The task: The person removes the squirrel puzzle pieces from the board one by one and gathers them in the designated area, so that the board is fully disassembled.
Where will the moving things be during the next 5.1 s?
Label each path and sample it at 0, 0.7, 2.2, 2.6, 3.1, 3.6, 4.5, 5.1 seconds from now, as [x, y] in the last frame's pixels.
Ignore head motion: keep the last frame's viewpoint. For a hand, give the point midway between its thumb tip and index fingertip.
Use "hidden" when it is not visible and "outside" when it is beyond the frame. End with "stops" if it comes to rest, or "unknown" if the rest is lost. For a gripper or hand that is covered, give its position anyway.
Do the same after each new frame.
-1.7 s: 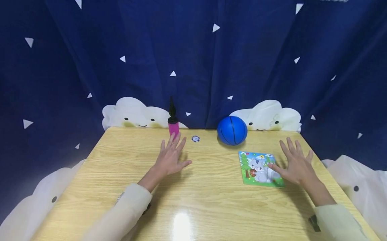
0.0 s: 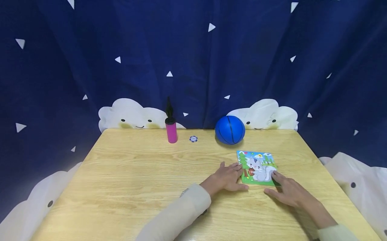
squirrel puzzle board: [258, 168] [241, 169] [206, 179] stops
puzzle piece with small trees and sky: [266, 158] [250, 158] [218, 167] stops
puzzle piece with squirrel ear and sky: [255, 157] [240, 158] [206, 167] stops
puzzle piece with green treetop: [244, 158] [228, 158] [195, 168] stops
puzzle piece with squirrel tail: [270, 168] [253, 168] [218, 178] stops
white puzzle piece with squirrel body: [258, 168] [241, 168] [206, 179] stops
left hand: [248, 178] [230, 180] [193, 193] [193, 191] [202, 171] [212, 166] [216, 167] [215, 164]
right hand: [270, 182] [253, 182] [221, 198] unknown

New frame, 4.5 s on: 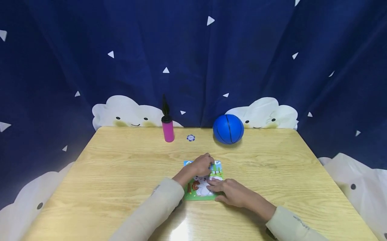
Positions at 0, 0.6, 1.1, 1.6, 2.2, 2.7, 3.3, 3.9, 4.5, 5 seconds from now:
puzzle piece with small trees and sky: [216, 167] [216, 168] [216, 168] [215, 166] [198, 162] [176, 164] [170, 166] stops
left hand: [213, 167] [213, 164] [215, 163] [216, 160] [199, 155] [177, 156] [171, 160] [174, 155] [197, 160] [207, 166]

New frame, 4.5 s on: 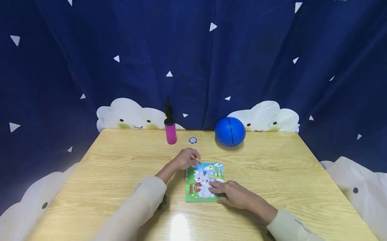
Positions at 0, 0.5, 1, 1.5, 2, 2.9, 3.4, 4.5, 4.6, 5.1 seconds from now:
puzzle piece with squirrel ear and sky: [205, 169] [205, 169] [208, 170] [208, 170] [206, 169] [199, 166] [179, 167] [158, 167] stops
left hand: [199, 161] [209, 168] [209, 170] [210, 168] [207, 164] [201, 159] [182, 159] [162, 162] stops

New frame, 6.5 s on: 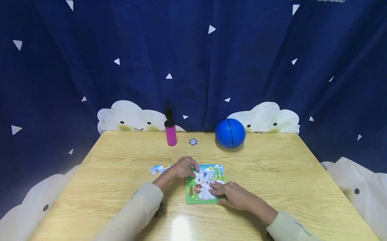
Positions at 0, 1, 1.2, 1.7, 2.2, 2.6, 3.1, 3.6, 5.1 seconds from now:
puzzle piece with green treetop: [193, 171] [195, 171] [195, 170] [195, 171] [187, 168] [166, 166] [145, 168] [143, 170] [143, 171]
left hand: [198, 175] [198, 175] [199, 170] [198, 165] [189, 161] [170, 158] [150, 160] [148, 164] [186, 165]

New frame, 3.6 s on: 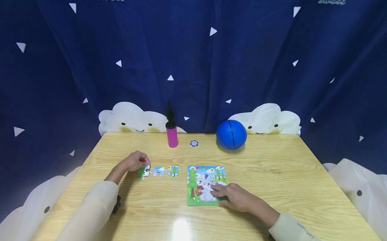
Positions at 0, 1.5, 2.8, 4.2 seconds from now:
puzzle piece with squirrel tail: [219, 181] [219, 181] [219, 184] [211, 181]
left hand: [149, 165] [187, 167] [215, 180] [210, 174]

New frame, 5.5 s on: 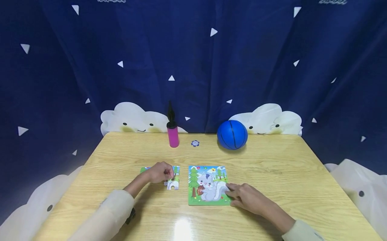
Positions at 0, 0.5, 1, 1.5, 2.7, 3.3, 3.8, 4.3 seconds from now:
white puzzle piece with squirrel body: [207, 185] [207, 185] [207, 185] [207, 185] [208, 184] [209, 184] [209, 182] [193, 181]
left hand: [173, 178] [174, 176] [187, 170] [204, 175] [207, 176] [208, 176] [210, 173] [194, 170]

